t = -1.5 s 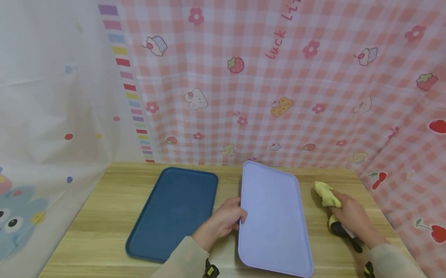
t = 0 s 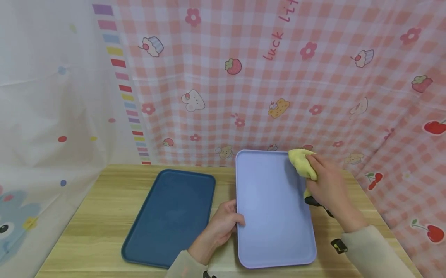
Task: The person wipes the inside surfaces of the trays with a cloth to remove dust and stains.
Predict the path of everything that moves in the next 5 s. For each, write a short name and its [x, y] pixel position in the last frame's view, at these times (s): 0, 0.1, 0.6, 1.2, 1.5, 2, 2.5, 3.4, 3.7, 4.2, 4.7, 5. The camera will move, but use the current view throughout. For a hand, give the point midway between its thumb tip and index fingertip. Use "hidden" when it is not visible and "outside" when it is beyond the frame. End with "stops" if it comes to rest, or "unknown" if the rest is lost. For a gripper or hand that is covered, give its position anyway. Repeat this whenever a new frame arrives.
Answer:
lavender plastic tray: [274, 208] [274, 208] [273, 208] [270, 205] [268, 203] [268, 203] [267, 203] [266, 202] stops
yellow and black cloth: [305, 170] [301, 171] [295, 172] [287, 169] [284, 167] [273, 168] [259, 167] [243, 170] [243, 172] [250, 175] [260, 175] [266, 173]
left hand: [245, 211] [246, 211] [245, 211] [241, 211] [239, 210] [239, 210] [238, 210] stops
right hand: [303, 165] [300, 167] [290, 168] [283, 164] [280, 162] [268, 163] [255, 163] [238, 168] [238, 172] [245, 177] [255, 177] [263, 173]

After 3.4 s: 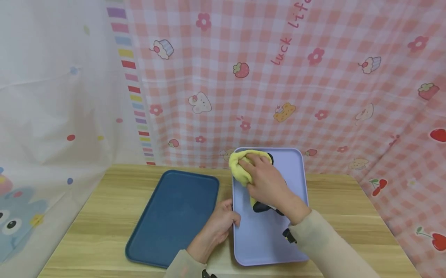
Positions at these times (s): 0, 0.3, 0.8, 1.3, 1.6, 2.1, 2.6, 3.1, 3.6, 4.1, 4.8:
lavender plastic tray: [270, 205] [269, 204] [270, 205] [270, 204] [268, 203] [266, 202] stops
yellow and black cloth: [248, 172] [248, 175] [254, 177] [265, 178] [271, 176] [279, 179] [275, 180] [263, 182] [251, 183] [244, 185] [246, 190]
right hand: [243, 170] [243, 175] [250, 179] [260, 180] [268, 176] [274, 174] [271, 175] [260, 177] [249, 179] [241, 184] [241, 192]

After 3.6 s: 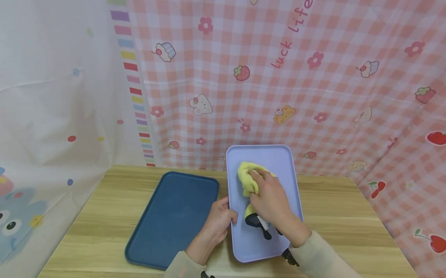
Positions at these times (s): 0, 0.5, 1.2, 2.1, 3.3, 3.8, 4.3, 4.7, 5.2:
yellow and black cloth: [252, 185] [244, 187] [246, 191] [259, 194] [276, 194] [270, 199] [257, 204] [249, 207] [246, 211]
right hand: [249, 181] [241, 185] [241, 193] [256, 197] [273, 189] [266, 194] [255, 199] [247, 204] [245, 211]

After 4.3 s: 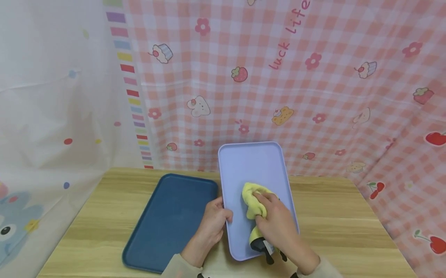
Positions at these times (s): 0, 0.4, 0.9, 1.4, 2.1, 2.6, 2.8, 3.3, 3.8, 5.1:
yellow and black cloth: [256, 205] [247, 209] [245, 213] [253, 214] [275, 214] [277, 216] [273, 218] [260, 221] [253, 223] [277, 222]
right hand: [254, 201] [246, 206] [243, 213] [254, 216] [273, 214] [273, 212] [270, 212] [257, 217] [251, 222] [276, 223]

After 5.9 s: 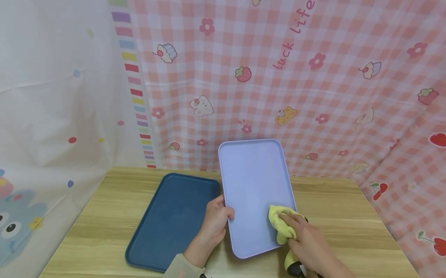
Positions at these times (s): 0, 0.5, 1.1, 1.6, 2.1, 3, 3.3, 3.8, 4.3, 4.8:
lavender plastic tray: [256, 197] [257, 197] [258, 197] [259, 198] [259, 198] [261, 200] [263, 202] stops
yellow and black cloth: [285, 227] [272, 232] [253, 236] [251, 225] [252, 212] [250, 197] [250, 192] [248, 180] [245, 170] [249, 162]
right hand: [281, 223] [269, 228] [254, 237] [252, 227] [252, 215] [247, 200] [246, 195] [245, 182] [242, 168] [247, 159]

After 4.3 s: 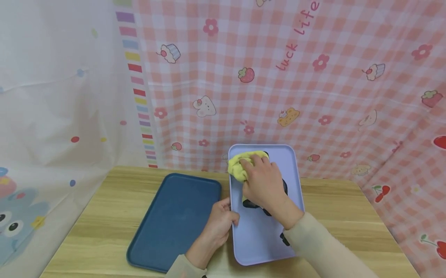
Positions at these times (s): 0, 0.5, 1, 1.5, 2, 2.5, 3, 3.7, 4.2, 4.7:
lavender plastic tray: [266, 203] [267, 204] [266, 203] [264, 202] [263, 202] [263, 202] [261, 201] [260, 200] stops
yellow and black cloth: [247, 171] [251, 163] [256, 165] [256, 175] [256, 191] [256, 205] [257, 219] [261, 238] [272, 242] [276, 229]
right hand: [244, 169] [250, 160] [255, 162] [254, 172] [254, 188] [255, 203] [257, 218] [260, 240] [271, 244] [274, 230]

